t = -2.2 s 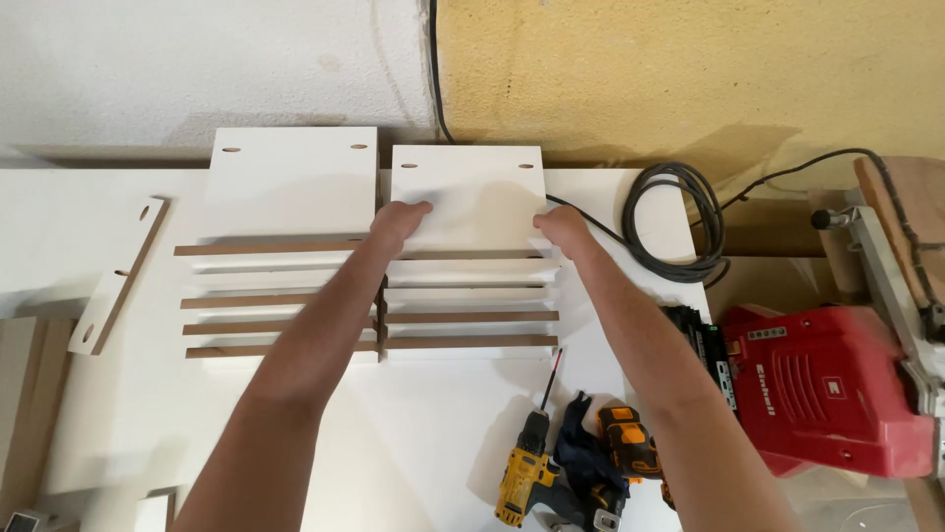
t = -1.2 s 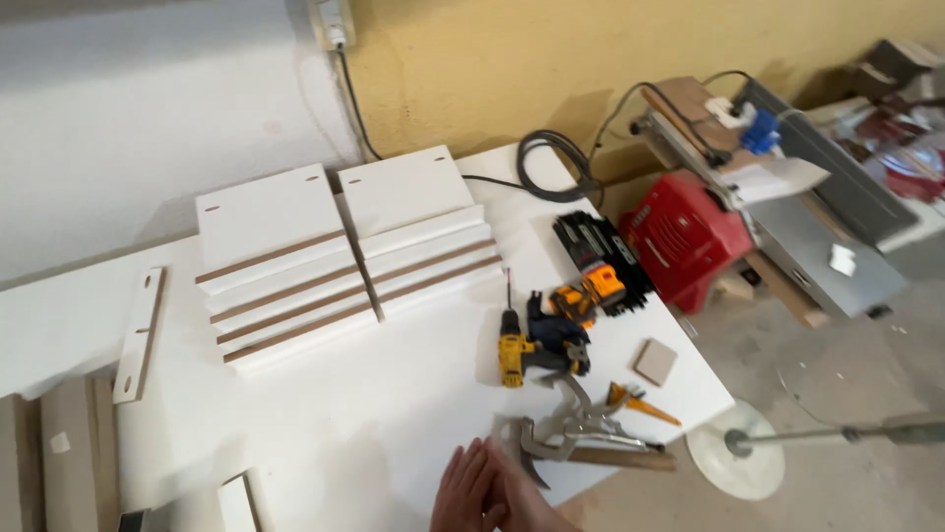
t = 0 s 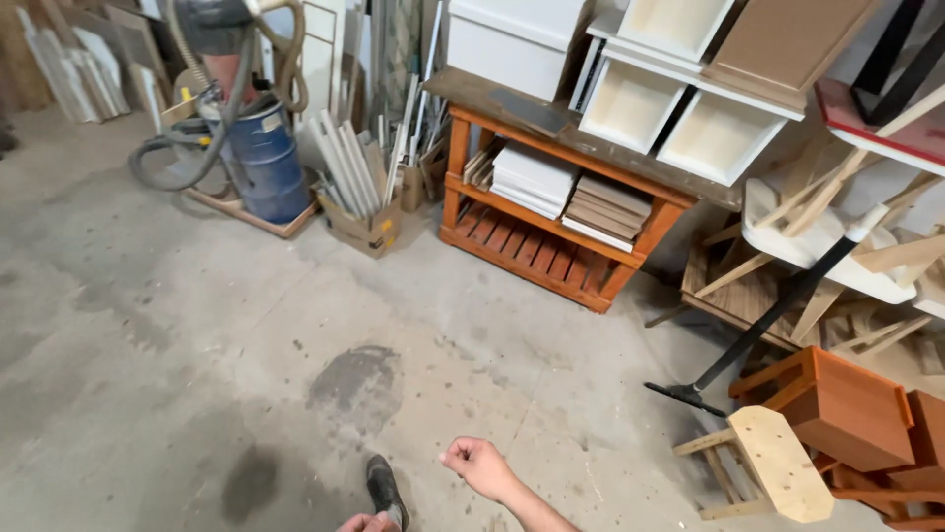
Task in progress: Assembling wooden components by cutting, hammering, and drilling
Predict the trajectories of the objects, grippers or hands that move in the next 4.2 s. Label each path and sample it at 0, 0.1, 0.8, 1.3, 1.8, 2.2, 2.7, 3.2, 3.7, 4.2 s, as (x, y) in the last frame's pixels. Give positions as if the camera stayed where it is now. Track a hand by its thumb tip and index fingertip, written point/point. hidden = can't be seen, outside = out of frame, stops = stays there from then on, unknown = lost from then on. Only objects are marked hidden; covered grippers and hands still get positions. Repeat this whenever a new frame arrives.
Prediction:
white square panel with pocket holes: hidden hidden outside outside outside outside outside (593, 71) (532, 293) outside
right hand: (441, 456)/(455, 467) (450, 394)/(461, 403) (523, 129)/(523, 130) (558, 17)/(571, 22) outside outside/(564, 2) (573, 6)/(578, 12) (543, 100)/(556, 130) (478, 230)/(510, 243) (490, 498)/outside

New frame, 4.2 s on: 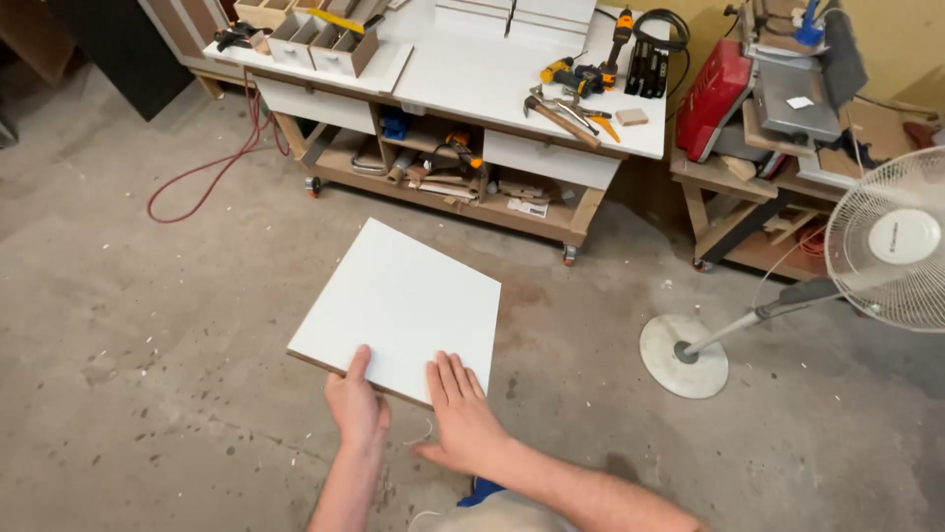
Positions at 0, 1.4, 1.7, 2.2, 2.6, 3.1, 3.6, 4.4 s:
white square panel with pocket holes: (402, 310) (474, 91) (475, 92) (477, 105) stops
left hand: (366, 349)/(360, 344) (440, 58)/(433, 62) (443, 60)/(434, 64) (432, 107)/(437, 85) (436, 97)/(436, 83) (418, 15)/(414, 16) (411, 15)/(404, 6) outside
right hand: (421, 447)/(433, 365) (500, 77)/(509, 88) (496, 75)/(511, 87) (496, 112)/(502, 98) (488, 106)/(501, 99) (465, 62)/(471, 66) (466, 58)/(472, 61) (466, 54)/(472, 62)

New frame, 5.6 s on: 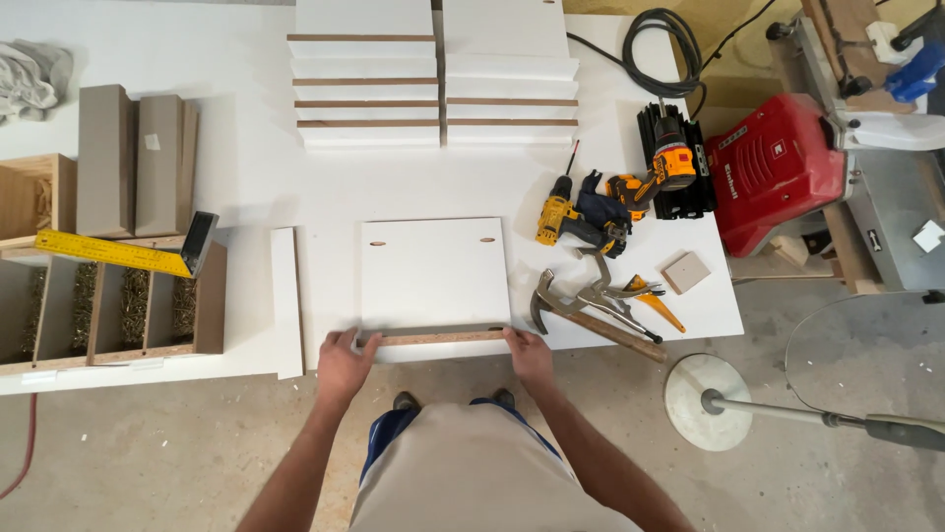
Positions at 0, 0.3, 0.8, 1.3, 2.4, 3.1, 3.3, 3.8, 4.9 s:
narrow white strip with pocket holes: (436, 338) (435, 338) (435, 337) (435, 338) outside outside outside outside outside
left hand: (388, 339)/(364, 328) (372, 345)/(357, 349) (373, 344)/(358, 346) (373, 344)/(358, 347) (735, 488)/(724, 489) outside outside outside outside
right hand: (500, 327)/(509, 332) (501, 327)/(509, 335) (502, 327)/(510, 338) (500, 329)/(509, 342) outside outside outside outside outside

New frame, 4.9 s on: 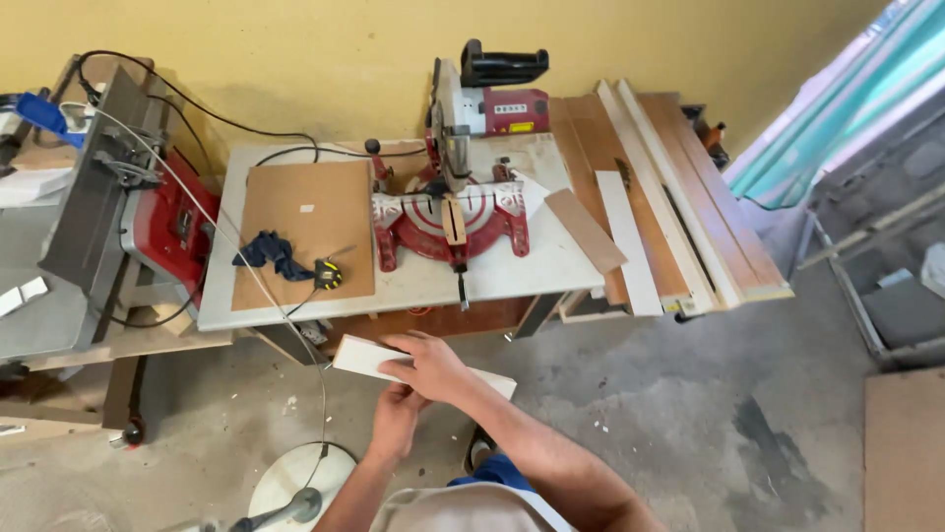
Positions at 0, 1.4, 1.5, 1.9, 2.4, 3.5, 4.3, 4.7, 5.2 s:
narrow white strip with pocket holes: (424, 369) (391, 211) stops
miter saw head with black handle: (475, 106) (437, 85) (439, 87) (461, 128) (475, 174) (469, 173) (451, 145) (457, 155) (460, 163)
left hand: (430, 387)/(427, 381) (415, 218)/(409, 219) (419, 221)/(418, 206) (419, 213)/(422, 203) (423, 209)/(425, 203) (427, 210)/(424, 204) (419, 201)/(416, 202) stops
right hand: (384, 371)/(385, 340) (475, 91)/(484, 84) (478, 93)/(487, 85) (495, 159)/(509, 145) (501, 232)/(505, 211) (495, 231)/(499, 212) (494, 183)/(498, 166) (498, 201)/(501, 182) (500, 209)/(504, 192)

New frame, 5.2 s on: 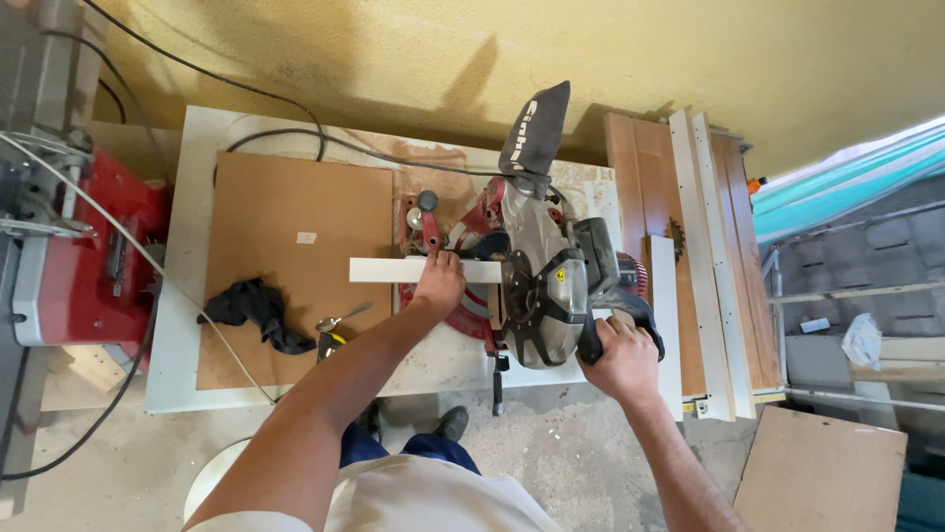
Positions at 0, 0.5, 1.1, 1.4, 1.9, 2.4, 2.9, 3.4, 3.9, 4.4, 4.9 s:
narrow white strip with pocket holes: (425, 270) (426, 270) (425, 270) (425, 271) (426, 269) (426, 269) (427, 269) (422, 269) (390, 353) outside outside
miter saw head with black handle: (551, 284) (551, 284) (548, 284) (548, 286) (548, 287) (549, 288) (547, 289) (553, 282) (587, 277) (679, 332) hidden
left hand: (463, 270)/(456, 268) (464, 269)/(456, 270) (464, 268)/(456, 268) (464, 268)/(457, 267) (465, 267)/(458, 265) (465, 268)/(459, 263) (465, 272)/(459, 264) (458, 274)/(457, 263) (426, 341)/(417, 328) outside outside
right hand: (585, 352)/(598, 335) (584, 355)/(595, 334) (581, 358)/(592, 331) (578, 359)/(591, 335) (578, 359)/(589, 338) (574, 361)/(588, 340) (572, 363)/(583, 344) (565, 359)/(578, 335) (613, 319)/(629, 292) (628, 366)/(632, 360) outside

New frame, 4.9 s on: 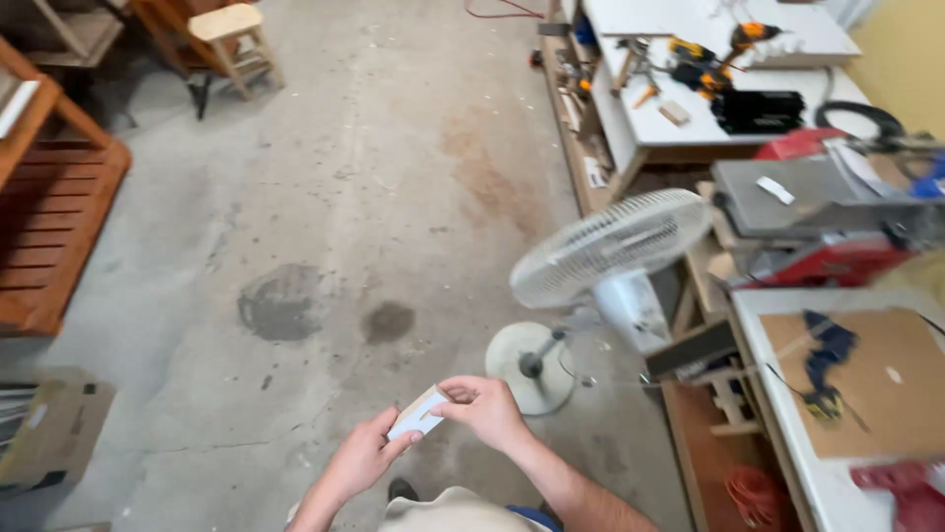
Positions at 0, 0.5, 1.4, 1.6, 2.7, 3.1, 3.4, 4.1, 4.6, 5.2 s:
narrow white strip with pocket holes: (413, 420) (256, 244) outside outside outside outside outside outside stops
left hand: (419, 435)/(394, 441) (300, 238)/(297, 221) outside outside outside outside outside outside outside outside
right hand: (436, 411)/(442, 392) (310, 198)/(315, 190) (425, 23)/(426, 26) (460, 13)/(460, 15) (609, 5)/(610, 21) (614, 7)/(614, 24) (615, 10)/(601, 21) outside/(611, 16) outside/(605, 1) outside/(605, 1)

